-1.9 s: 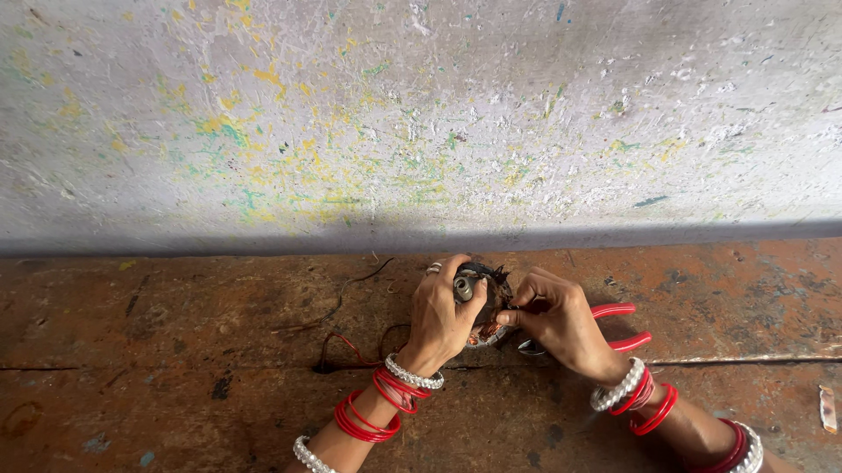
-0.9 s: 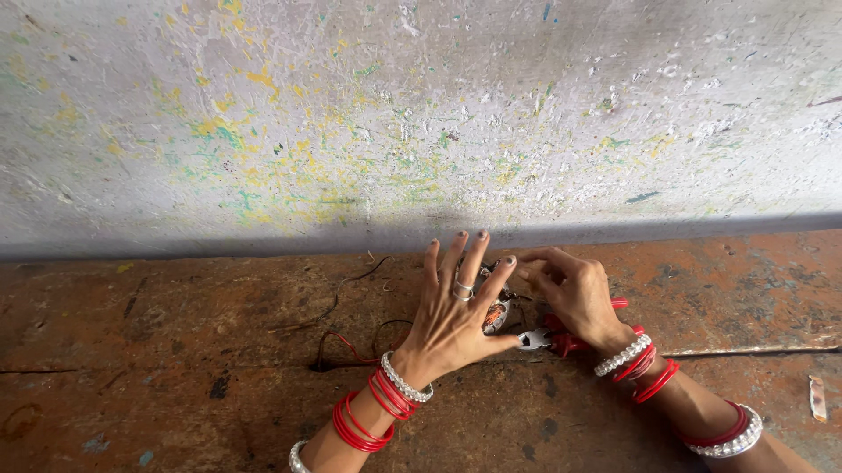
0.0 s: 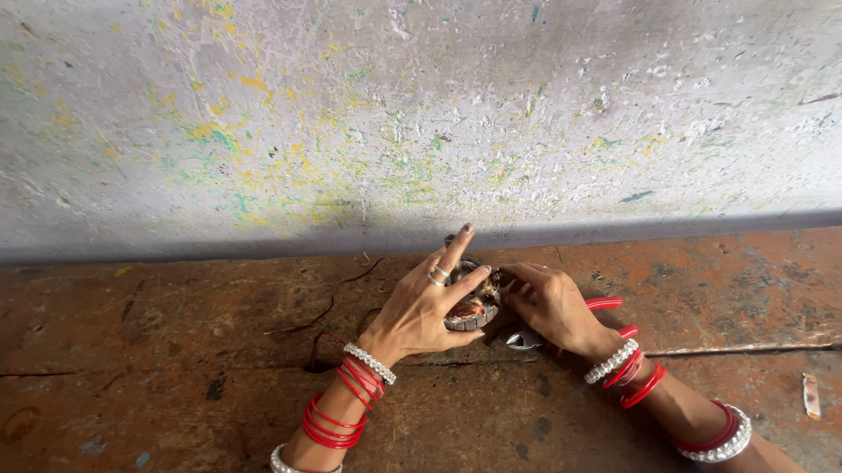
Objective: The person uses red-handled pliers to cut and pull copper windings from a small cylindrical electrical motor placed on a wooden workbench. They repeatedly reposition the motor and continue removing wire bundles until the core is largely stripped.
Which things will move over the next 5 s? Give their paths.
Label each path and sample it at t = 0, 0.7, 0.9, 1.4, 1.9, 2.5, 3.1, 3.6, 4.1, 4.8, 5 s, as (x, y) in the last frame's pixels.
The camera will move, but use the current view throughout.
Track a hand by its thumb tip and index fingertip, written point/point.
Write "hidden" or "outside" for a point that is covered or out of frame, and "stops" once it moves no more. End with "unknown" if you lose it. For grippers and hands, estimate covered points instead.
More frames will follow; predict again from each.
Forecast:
small electric motor with copper windings: (472, 300) (467, 286) (463, 292) (450, 299) (459, 296) (455, 298) (451, 299) (449, 298) (454, 302) (459, 294) (464, 298)
red-handled pliers: (574, 330) (574, 330) (574, 330) (574, 330) (574, 330) (561, 333) (568, 309) (548, 309) (544, 314) (539, 303) (545, 312)
left hand: (481, 334)/(489, 267) (481, 320)/(450, 287) (467, 295)/(450, 283) (436, 259)/(440, 271) (464, 280)/(456, 257) (461, 283)/(453, 259) (466, 291)/(453, 265) (473, 306)/(452, 263) (466, 282)/(452, 278) (479, 287)/(455, 274) (486, 293)/(461, 275)
right hand: (514, 299)/(503, 268) (509, 296)/(501, 267) (506, 297)/(498, 280) (499, 306)/(491, 302) (517, 288)/(510, 296) (575, 360)/(542, 314) (565, 325)/(576, 329) (552, 328)/(563, 337) (540, 330)/(568, 336) (569, 305)/(572, 310) (573, 341)/(537, 308)

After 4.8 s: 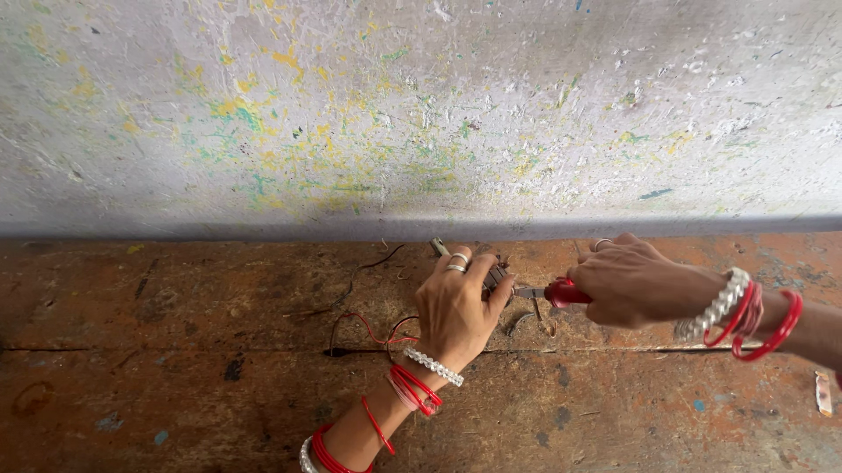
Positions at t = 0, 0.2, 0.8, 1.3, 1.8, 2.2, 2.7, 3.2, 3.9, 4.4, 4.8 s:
small electric motor with copper windings: (491, 281) (497, 285) (495, 286) (485, 286) (470, 289) (480, 283) (486, 283) (511, 294) (495, 286) (480, 288) (472, 281)
left hand: (513, 275)/(487, 261) (520, 280)/(494, 262) (518, 279)/(494, 269) (503, 273)/(490, 259) (484, 258)/(482, 255) (490, 256)/(480, 250) (501, 269)/(486, 259) (534, 300)/(509, 281) (519, 282)/(498, 265) (495, 268)/(484, 256) (479, 252)/(474, 247)
right hand: (596, 296)/(599, 302) (602, 332)/(563, 298) (596, 329)/(567, 321) (567, 307)/(570, 291) (551, 276)/(549, 252) (575, 303)/(559, 281) (572, 310)/(581, 305) (584, 324)/(605, 315) (597, 329)/(576, 327) (558, 280)/(560, 273) (563, 316)/(562, 286)

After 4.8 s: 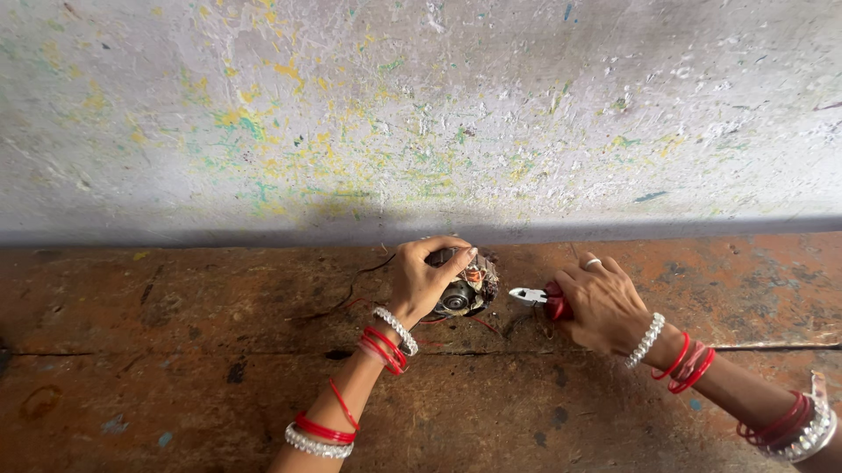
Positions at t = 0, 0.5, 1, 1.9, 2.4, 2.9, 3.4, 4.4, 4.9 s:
red-handled pliers: (560, 301) (579, 311) (579, 311) (579, 311) (579, 311) (579, 311) (579, 311) (562, 305) (572, 305)
left hand: (470, 255)/(465, 251) (458, 245)/(454, 242) (480, 257)/(460, 247) (481, 264)/(465, 250) (446, 246)/(456, 250) (472, 261)/(462, 247) (475, 257)/(461, 249) (471, 260)/(466, 255) (485, 271)/(475, 263)
right hand: (554, 317)/(553, 287) (494, 290)/(498, 251) (487, 295)/(504, 271) (482, 293)/(505, 275) (489, 289)/(499, 273) (483, 292)/(507, 275) (490, 293)/(499, 275) (574, 317)/(579, 299) (570, 321)/(573, 318)

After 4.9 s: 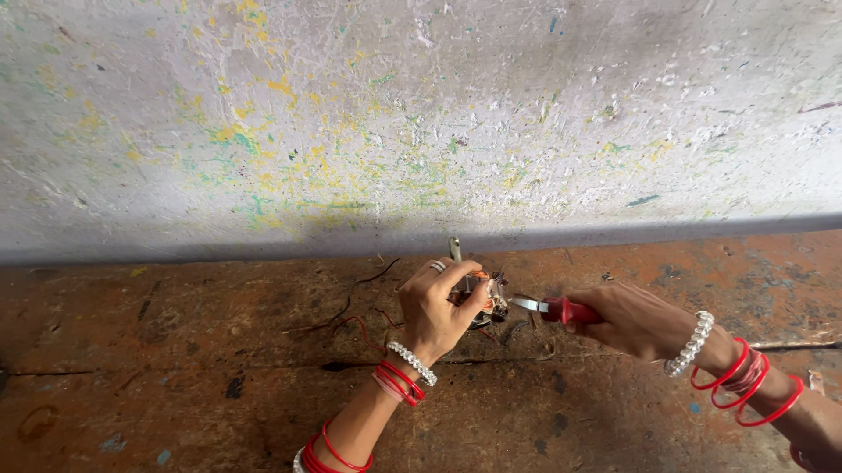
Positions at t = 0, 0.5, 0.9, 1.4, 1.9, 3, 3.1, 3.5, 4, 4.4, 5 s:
small electric motor with copper windings: (478, 297) (475, 298) (480, 301) (491, 311) (484, 307) (484, 302) (482, 303) (485, 305) (481, 302) (476, 297) (485, 300)
red-handled pliers: (574, 311) (564, 312) (563, 311) (569, 333) (564, 337) (568, 320) (565, 319) (563, 322) (561, 326) (555, 293) (570, 305)
left hand: (486, 279)/(476, 272) (490, 284)/(480, 274) (498, 290)/(487, 283) (513, 306)/(496, 297) (501, 296)/(489, 289) (502, 289)/(489, 281) (500, 290)/(487, 283) (504, 295)/(489, 289) (494, 285)/(488, 284) (484, 262)/(479, 268) (500, 282)/(487, 278)
right hand: (572, 327)/(576, 324) (566, 333)/(581, 340) (566, 333)/(590, 331) (607, 366)/(563, 328) (599, 359)/(575, 357) (596, 345)/(566, 338) (596, 344)/(572, 327) (596, 351)/(567, 328) (589, 347)/(580, 346) (565, 299)/(563, 288) (589, 312)/(596, 313)

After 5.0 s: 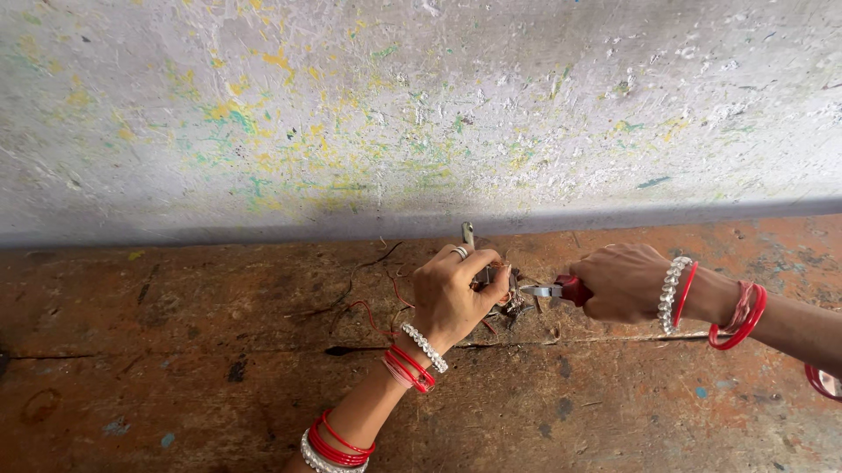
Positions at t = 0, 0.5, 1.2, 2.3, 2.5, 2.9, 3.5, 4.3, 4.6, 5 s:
small electric motor with copper windings: (489, 285) (490, 286) (480, 287) (470, 277) (471, 278) (464, 280) (470, 281) (482, 287) stops
red-handled pliers: (575, 290) (575, 298) (567, 295) (581, 311) (581, 311) (581, 311) (579, 322) (579, 311) (571, 312) (568, 311)
left hand: (504, 267)/(492, 263) (508, 274)/(497, 268) (479, 259)/(479, 260) (470, 249)/(465, 246) (474, 253)/(465, 250) (455, 245)/(458, 250) (459, 246)/(464, 248) (485, 262)/(481, 260) (490, 266)/(486, 265) (491, 270)/(486, 265)
right hand: (594, 298)/(601, 299) (591, 310)/(597, 309) (579, 301)/(585, 287) (488, 299)/(512, 278) (491, 297)/(516, 289) (481, 301)/(505, 292) (606, 321)/(561, 289) (582, 330)/(601, 335) (571, 331)/(569, 329) (565, 327)/(587, 333)

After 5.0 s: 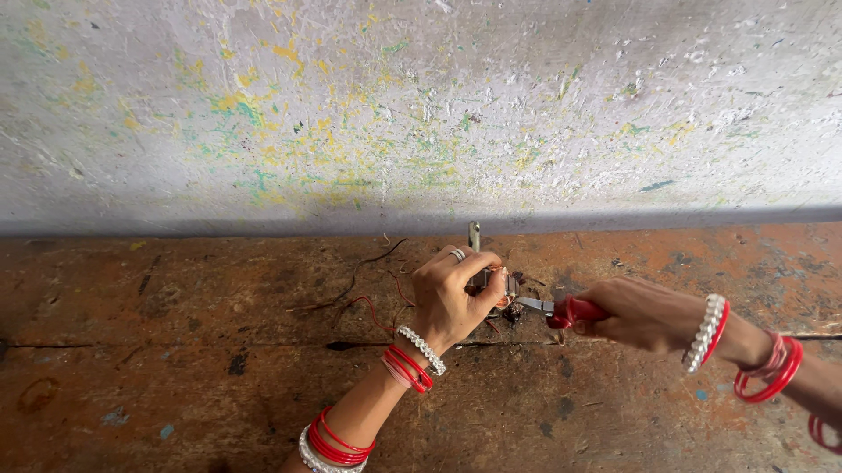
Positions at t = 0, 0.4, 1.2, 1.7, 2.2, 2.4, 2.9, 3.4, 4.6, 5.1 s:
small electric motor with copper windings: (488, 288) (487, 289) (494, 295) (495, 290) (496, 291) (497, 291) (503, 297) (498, 289) (502, 298) (490, 291)
left hand: (500, 269)/(494, 264) (501, 277)/(496, 273) (517, 283)/(504, 284) (508, 265)/(500, 269) (518, 277)/(506, 276) (517, 278)/(506, 275) (519, 282)/(509, 279) (512, 272)/(505, 275) (522, 284)/(506, 281) (500, 262)/(493, 263)
right hand: (572, 328)/(594, 336) (579, 342)/(603, 335) (602, 348)/(572, 348) (596, 318)/(569, 294) (599, 341)/(596, 335) (604, 347)/(591, 336) (612, 347)/(591, 339) (573, 314)/(573, 287) (604, 343)/(592, 329) (565, 292)/(568, 276)

